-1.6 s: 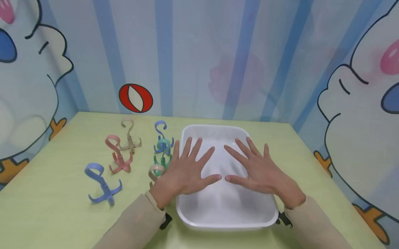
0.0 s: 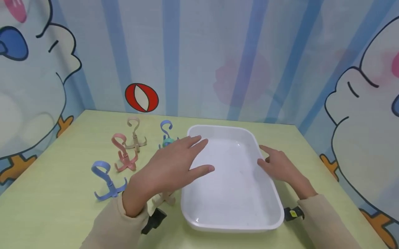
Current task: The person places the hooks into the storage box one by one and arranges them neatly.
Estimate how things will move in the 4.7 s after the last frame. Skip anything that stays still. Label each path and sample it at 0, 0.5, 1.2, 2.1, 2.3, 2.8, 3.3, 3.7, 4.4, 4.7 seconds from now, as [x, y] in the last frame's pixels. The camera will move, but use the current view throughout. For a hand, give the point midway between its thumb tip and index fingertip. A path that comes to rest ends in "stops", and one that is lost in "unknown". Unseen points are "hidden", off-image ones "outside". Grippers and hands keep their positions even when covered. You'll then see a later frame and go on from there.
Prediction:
beige four-pronged plastic hook: [165, 197] [165, 197] [164, 188] [165, 187] [164, 185] [167, 181] [169, 171] [175, 167] [190, 158] [197, 155]
left hand: [208, 154] [183, 157] [171, 165] [170, 166] [170, 163] [174, 156] [178, 148] [183, 143] [197, 137] [205, 134]

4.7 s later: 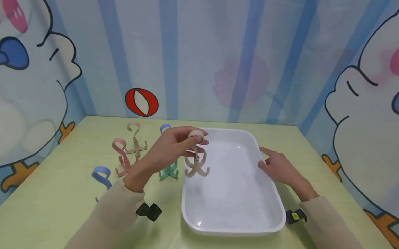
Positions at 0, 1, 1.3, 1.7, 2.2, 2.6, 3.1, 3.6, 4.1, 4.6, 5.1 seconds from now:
beige four-pronged plastic hook: [196, 158] [214, 147] [220, 142] [222, 140] [227, 138] [226, 138] [231, 138] [235, 139] [238, 141] stops
left hand: [204, 137] [221, 127] [227, 124] [229, 121] [232, 118] [232, 119] [237, 121] [242, 122] [245, 123] stops

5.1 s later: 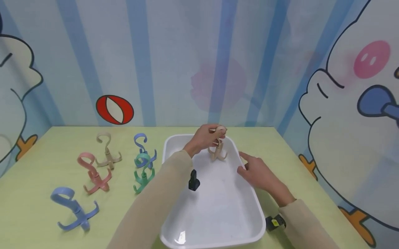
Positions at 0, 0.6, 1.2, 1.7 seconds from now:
left hand: [224, 130] [223, 130] [220, 130] [211, 126]

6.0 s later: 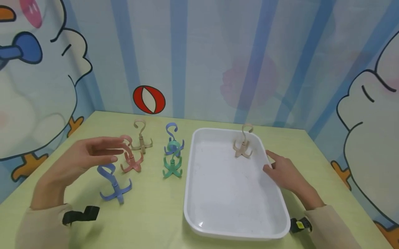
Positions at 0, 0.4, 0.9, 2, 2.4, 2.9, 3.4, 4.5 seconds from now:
blue four-pronged plastic hook: [115, 185] [115, 185] [115, 186] [123, 180] [135, 175] [140, 172] [149, 169] [172, 163]
left hand: [127, 147] [122, 155] [124, 166] [131, 162] [141, 157] [151, 149] [161, 145] [181, 140]

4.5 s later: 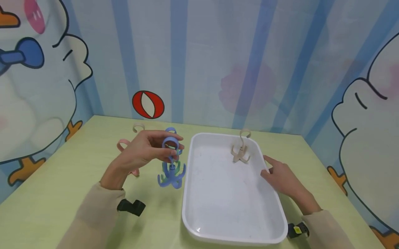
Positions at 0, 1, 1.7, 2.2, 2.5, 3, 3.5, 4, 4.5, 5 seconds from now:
blue four-pronged plastic hook: [172, 167] [185, 165] [193, 162] [198, 160] [200, 160] [204, 157] [207, 156] [209, 154] [212, 153] [215, 152]
left hand: [180, 145] [191, 145] [200, 142] [204, 141] [207, 140] [211, 139] [214, 138] [217, 137] [219, 135] [222, 135]

